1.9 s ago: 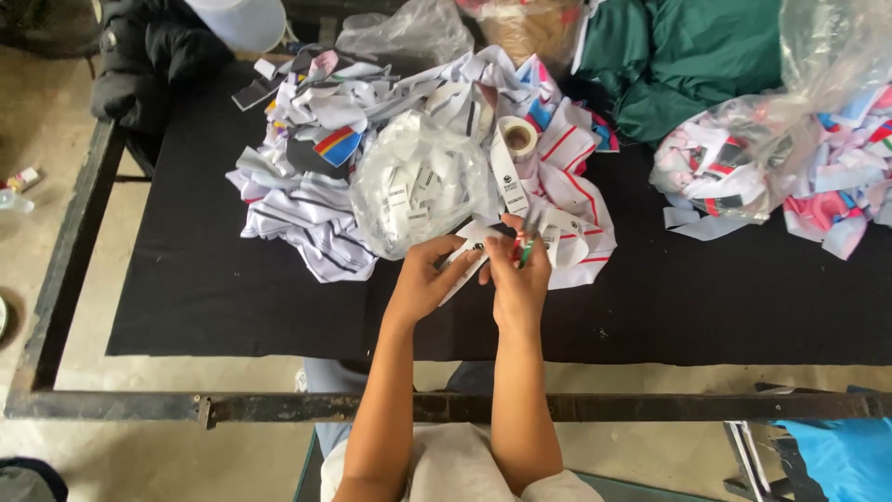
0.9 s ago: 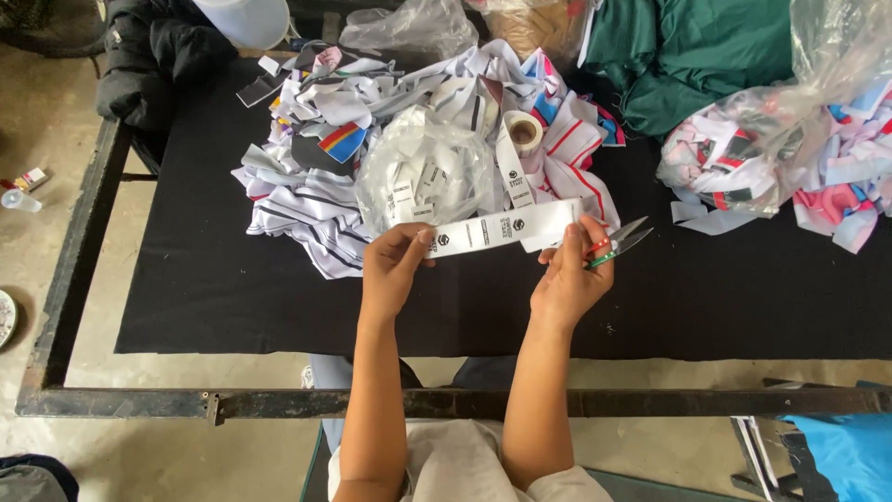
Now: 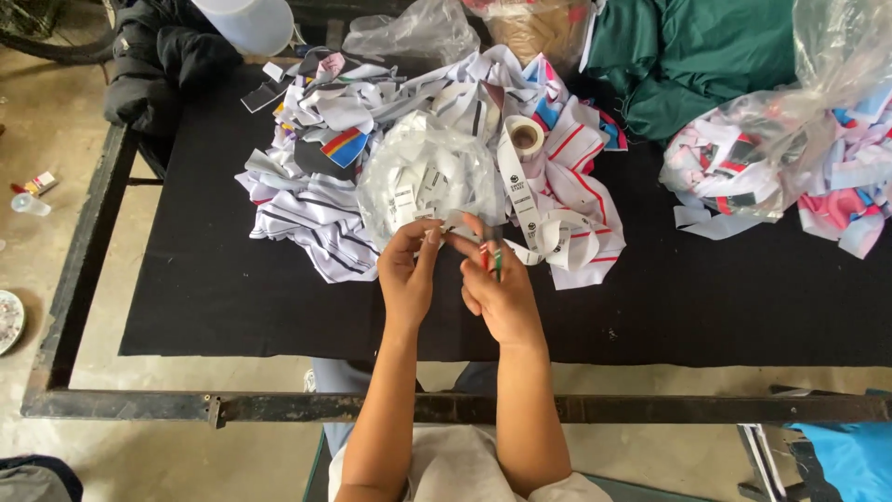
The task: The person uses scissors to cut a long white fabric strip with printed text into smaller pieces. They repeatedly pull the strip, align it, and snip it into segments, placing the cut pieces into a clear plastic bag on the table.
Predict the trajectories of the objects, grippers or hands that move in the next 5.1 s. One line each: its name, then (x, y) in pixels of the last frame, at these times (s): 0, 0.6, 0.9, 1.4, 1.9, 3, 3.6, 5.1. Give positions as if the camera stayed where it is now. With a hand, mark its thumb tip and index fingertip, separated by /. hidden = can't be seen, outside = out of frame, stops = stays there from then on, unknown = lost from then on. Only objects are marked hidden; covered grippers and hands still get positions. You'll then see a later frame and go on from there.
red and green thread snips: (491, 254) (542, 248) (566, 246) (584, 252) (554, 244) (503, 259) (507, 270) (492, 272)
long white printed label strip: (467, 234) (475, 245) (472, 251) (480, 234) (481, 255) (455, 253) (458, 270) (461, 270)
left hand: (427, 229)/(435, 221) (458, 256)/(454, 238) (446, 250)/(448, 257) (428, 244)/(420, 238) (478, 271)/(472, 240) (448, 255)/(440, 238) (467, 280)/(463, 253) (468, 285)/(470, 252)
right hand: (461, 263)/(470, 213) (503, 249)/(510, 214) (516, 255)/(553, 209) (532, 255)/(575, 210) (501, 247)/(521, 214) (504, 265)/(498, 255) (491, 267)/(507, 281) (488, 272)/(494, 283)

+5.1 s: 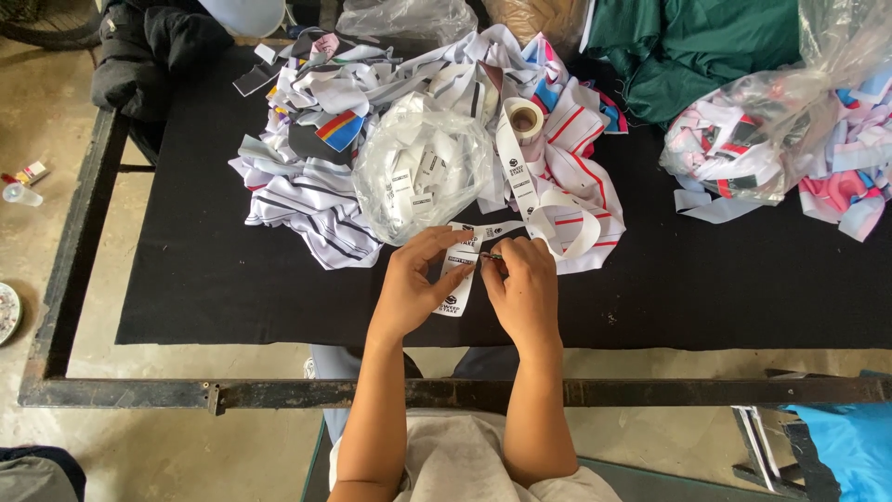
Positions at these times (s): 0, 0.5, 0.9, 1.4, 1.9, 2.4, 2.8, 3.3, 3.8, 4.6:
red and green thread snips: (492, 257) (490, 255) (488, 254) (484, 252) (487, 254) (487, 254) (486, 255) (482, 254) (532, 275) (509, 249)
long white printed label strip: (461, 254) (461, 252) (462, 252) (464, 248) (467, 245) (468, 243) (470, 241) stops
right hand: (488, 256)/(494, 268) (489, 257)/(494, 266) (488, 258)/(492, 266) (486, 258)/(489, 260) (487, 261)/(488, 263) (487, 262)/(487, 262) (488, 264)/(487, 261) (489, 261)/(490, 264) (482, 270)/(484, 264) (500, 264)/(508, 232)

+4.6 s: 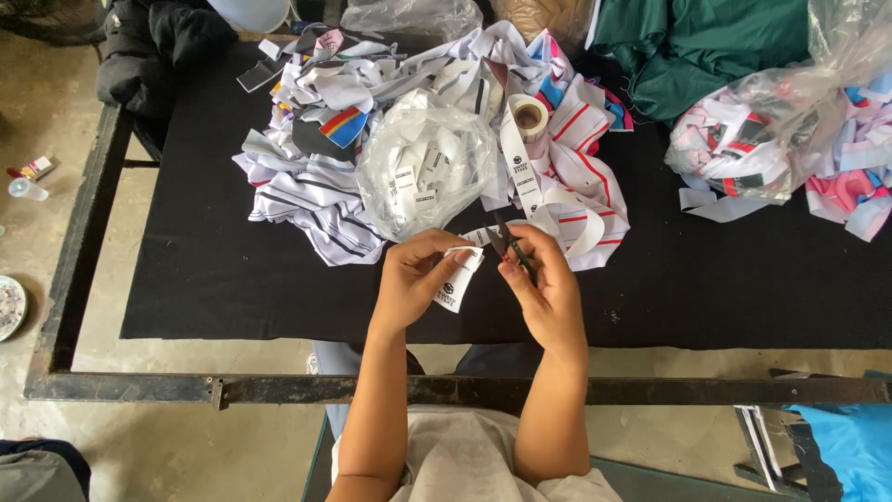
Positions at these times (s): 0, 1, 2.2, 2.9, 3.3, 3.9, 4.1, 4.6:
red and green thread snips: (513, 247) (500, 272) (498, 272) (537, 259) (544, 259) (510, 174) (469, 141) (541, 206)
long white printed label strip: (479, 237) (488, 236) (488, 237) (488, 236) (485, 238) (451, 253) (451, 258) (465, 242)
short white printed label piece: (456, 282) (462, 291) (460, 298) (462, 291) (491, 268) (482, 179) (443, 157) (427, 175)
left hand: (470, 253)/(476, 246) (477, 269)/(486, 261) (479, 271)/(487, 266) (477, 262)/(486, 262) (466, 258)/(478, 257) (472, 311)/(483, 315) (475, 307)/(484, 309) (447, 263)/(468, 242)
right hand: (504, 262)/(511, 230) (512, 284)/(501, 262) (512, 284)/(502, 265) (522, 269)/(521, 240) (523, 253)/(526, 252) (494, 175)/(500, 174) (454, 153)/(458, 157) (506, 201)/(504, 199)

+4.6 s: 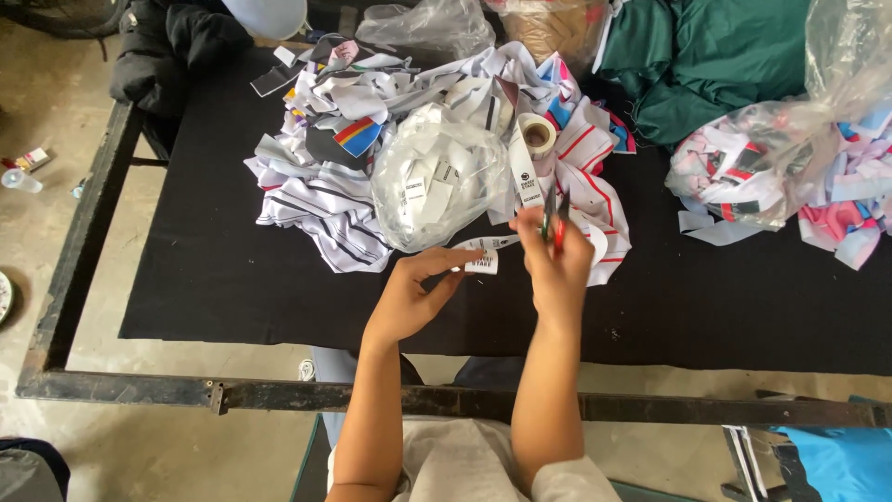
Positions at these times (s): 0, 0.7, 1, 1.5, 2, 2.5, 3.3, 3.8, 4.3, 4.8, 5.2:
red and green thread snips: (555, 223) (531, 270) (532, 263) (529, 269) (509, 275) (500, 280) (503, 284) stops
long white printed label strip: (479, 255) (487, 275) (486, 277) (485, 278) (492, 290) (492, 290) (494, 293) stops
left hand: (460, 275)/(483, 256) (477, 269)/(479, 270) (478, 266)/(483, 266) (483, 266)/(489, 265) (491, 276)/(499, 274) (489, 282)/(497, 280) (490, 283)/(499, 279) (488, 289)/(497, 284) stops
right hand: (520, 217)/(518, 215) (497, 268)/(499, 268) (497, 267)/(499, 265) (509, 274)/(505, 250) (517, 286)/(508, 265) (507, 289)/(503, 272) (513, 294)/(507, 277) (509, 293)/(500, 277) stops

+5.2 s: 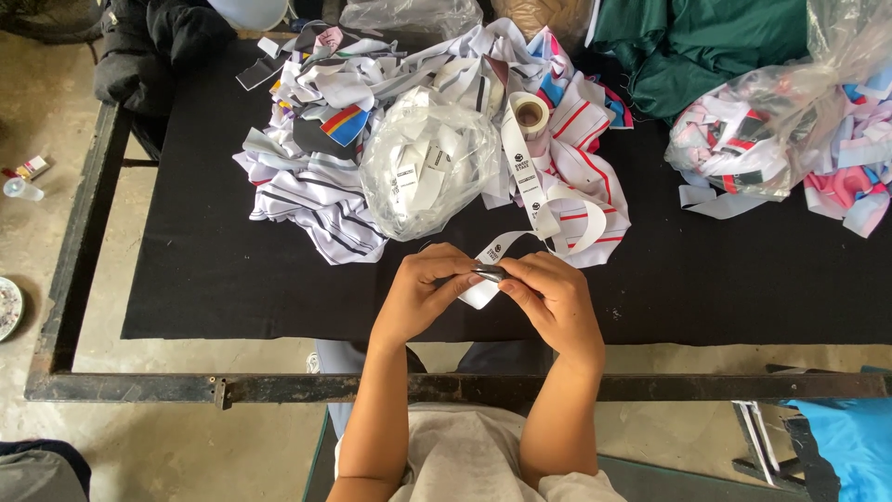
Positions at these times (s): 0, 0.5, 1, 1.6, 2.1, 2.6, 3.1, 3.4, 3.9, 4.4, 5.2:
red and green thread snips: (492, 273) (540, 275) (516, 284) (537, 272) (484, 304) (519, 262) (581, 224) (536, 233) (566, 231) (629, 237) (570, 236)
long white printed label strip: (484, 282) (479, 266) (478, 265) (489, 247) (439, 256) (471, 246) (483, 225) (474, 229) (499, 247) (499, 225) (497, 235)
left hand: (482, 277)/(486, 275) (471, 256)/(477, 252) (472, 262)/(475, 274) (462, 257)/(461, 211) (414, 218)/(405, 190) (471, 244)/(468, 207) (458, 267)/(460, 241) (463, 255)/(467, 246) (472, 280)/(473, 277) (398, 239)/(398, 242) (444, 240)/(443, 241)
right hand: (500, 278)/(490, 266) (502, 272)/(509, 249) (481, 276)/(484, 273) (500, 254)/(501, 253) (482, 312)/(475, 306) (490, 265)/(492, 243) (549, 223)/(549, 187) (519, 237)/(506, 222) (549, 228)/(544, 199) (614, 224)/(623, 198) (546, 226)/(566, 213)

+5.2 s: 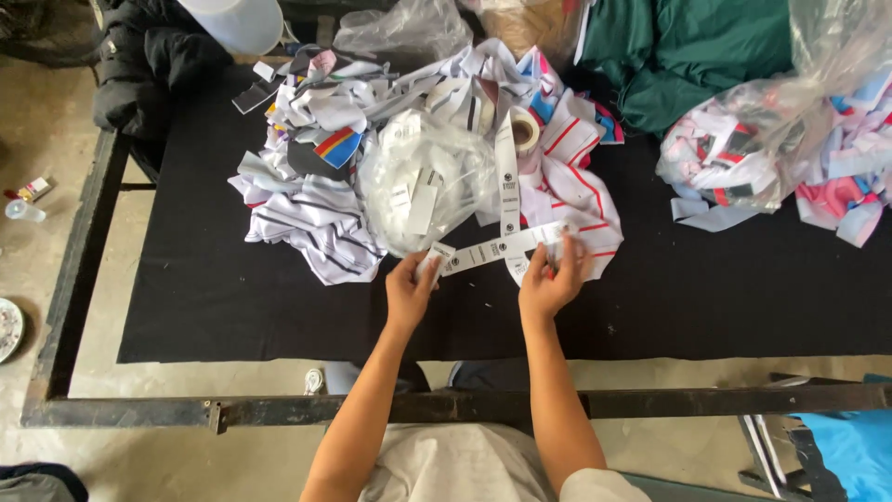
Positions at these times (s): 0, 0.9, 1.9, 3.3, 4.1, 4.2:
red and green thread snips: (560, 252) (558, 249) (494, 259) (501, 258) (529, 270) (528, 270)
long white printed label strip: (488, 252) (480, 249) (468, 265) (475, 265) (483, 288) (482, 287)
left hand: (436, 259)/(435, 259) (425, 260)/(420, 246) (463, 286)/(448, 255) (462, 287)/(450, 273) (471, 304)/(465, 306) (474, 302)/(470, 298)
right hand: (537, 242)/(556, 230) (530, 247)/(535, 218) (481, 252)/(483, 235) (490, 255)/(491, 236) (504, 265)/(499, 254) (506, 264)/(498, 254)

